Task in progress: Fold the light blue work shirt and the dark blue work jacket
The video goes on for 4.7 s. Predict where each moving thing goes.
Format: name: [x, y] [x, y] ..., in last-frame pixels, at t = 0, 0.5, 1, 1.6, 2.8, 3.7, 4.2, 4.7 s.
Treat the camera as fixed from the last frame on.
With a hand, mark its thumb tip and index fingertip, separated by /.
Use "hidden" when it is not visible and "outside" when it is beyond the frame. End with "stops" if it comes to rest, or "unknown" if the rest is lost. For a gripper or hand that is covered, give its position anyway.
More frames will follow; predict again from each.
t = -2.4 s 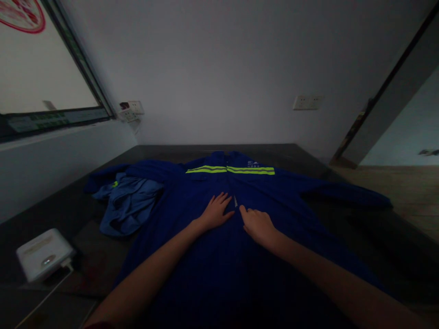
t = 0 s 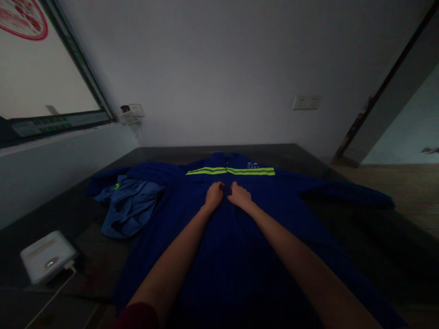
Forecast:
left hand: [221, 189]/[225, 187] [229, 193]/[230, 191] [231, 193]/[230, 193] [231, 192]/[231, 192] [230, 191]/[231, 191] [228, 190]/[229, 190] [228, 192]/[230, 191] [230, 188]/[229, 188]
right hand: [230, 196]/[231, 189] [235, 191]/[233, 188] [237, 187]/[235, 184] [236, 189]/[231, 187] stops

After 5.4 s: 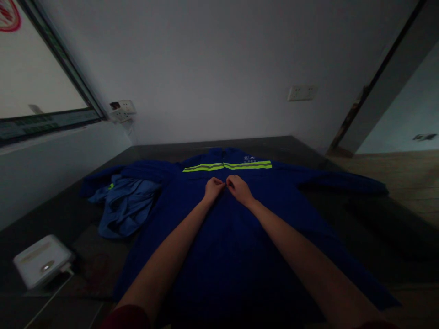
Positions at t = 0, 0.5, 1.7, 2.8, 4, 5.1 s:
right hand: [230, 185]/[227, 186] [229, 186]/[228, 185] [230, 185]/[226, 185] [228, 184]/[228, 181] [236, 183]/[233, 179] [235, 182]/[231, 179]

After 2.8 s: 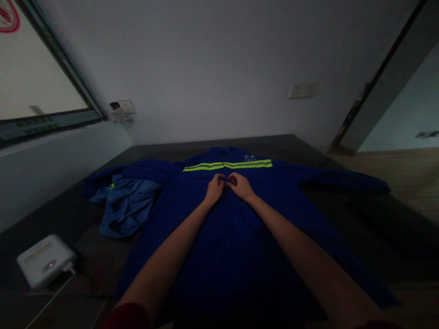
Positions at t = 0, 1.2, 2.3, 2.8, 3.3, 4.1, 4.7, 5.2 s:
left hand: [222, 182]/[225, 177] [230, 185]/[229, 185] [228, 182]/[228, 182] [228, 182]/[228, 182] [228, 183]/[229, 182] [228, 179]/[228, 184] stops

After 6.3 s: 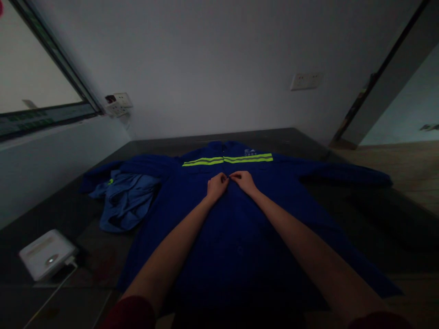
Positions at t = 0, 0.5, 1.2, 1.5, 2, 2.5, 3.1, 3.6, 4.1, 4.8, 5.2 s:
dark blue work jacket with reflective stripes: [233, 202] [232, 203] [232, 202] [232, 202] [231, 192] [231, 188] stops
left hand: [227, 181]/[227, 181] [224, 178]/[225, 180] [220, 189]/[220, 179] [181, 186]/[181, 177] [181, 179]/[181, 172] [182, 173]/[184, 169] [222, 185]/[225, 185] [223, 191]/[227, 186] [228, 190]/[229, 187] stops
right hand: [232, 179]/[228, 178] [233, 179]/[228, 176] [242, 183]/[240, 174] [274, 182]/[274, 173] unknown

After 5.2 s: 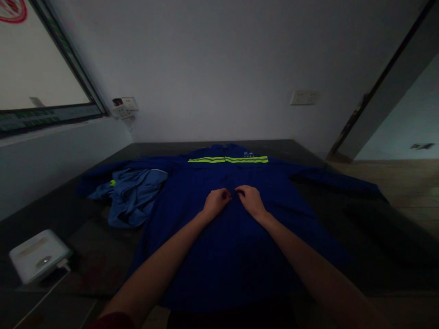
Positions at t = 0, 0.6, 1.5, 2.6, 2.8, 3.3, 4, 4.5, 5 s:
right hand: [240, 193]/[233, 190] [236, 194]/[231, 192] [237, 193]/[231, 191] [234, 196]/[232, 193] [233, 196]/[232, 194] [231, 196]/[228, 195] [232, 193]/[231, 193] stops

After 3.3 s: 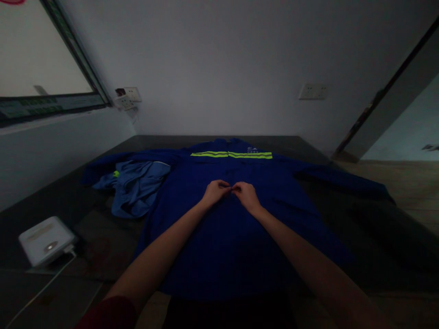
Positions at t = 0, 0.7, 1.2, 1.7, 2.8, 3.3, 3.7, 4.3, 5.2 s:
left hand: [231, 189]/[229, 186] [229, 190]/[231, 185] [230, 193]/[231, 188] [231, 192]/[231, 188] [230, 192]/[230, 190] [230, 195]/[230, 185] [231, 197]/[234, 187] [146, 229]/[139, 227] unknown
right hand: [234, 191]/[231, 190] [234, 188]/[233, 188] [233, 188]/[231, 188] [234, 186]/[233, 187] [236, 190]/[233, 188] [236, 192]/[234, 191] [256, 193]/[253, 193] [309, 217]/[319, 226] [318, 213]/[320, 209]

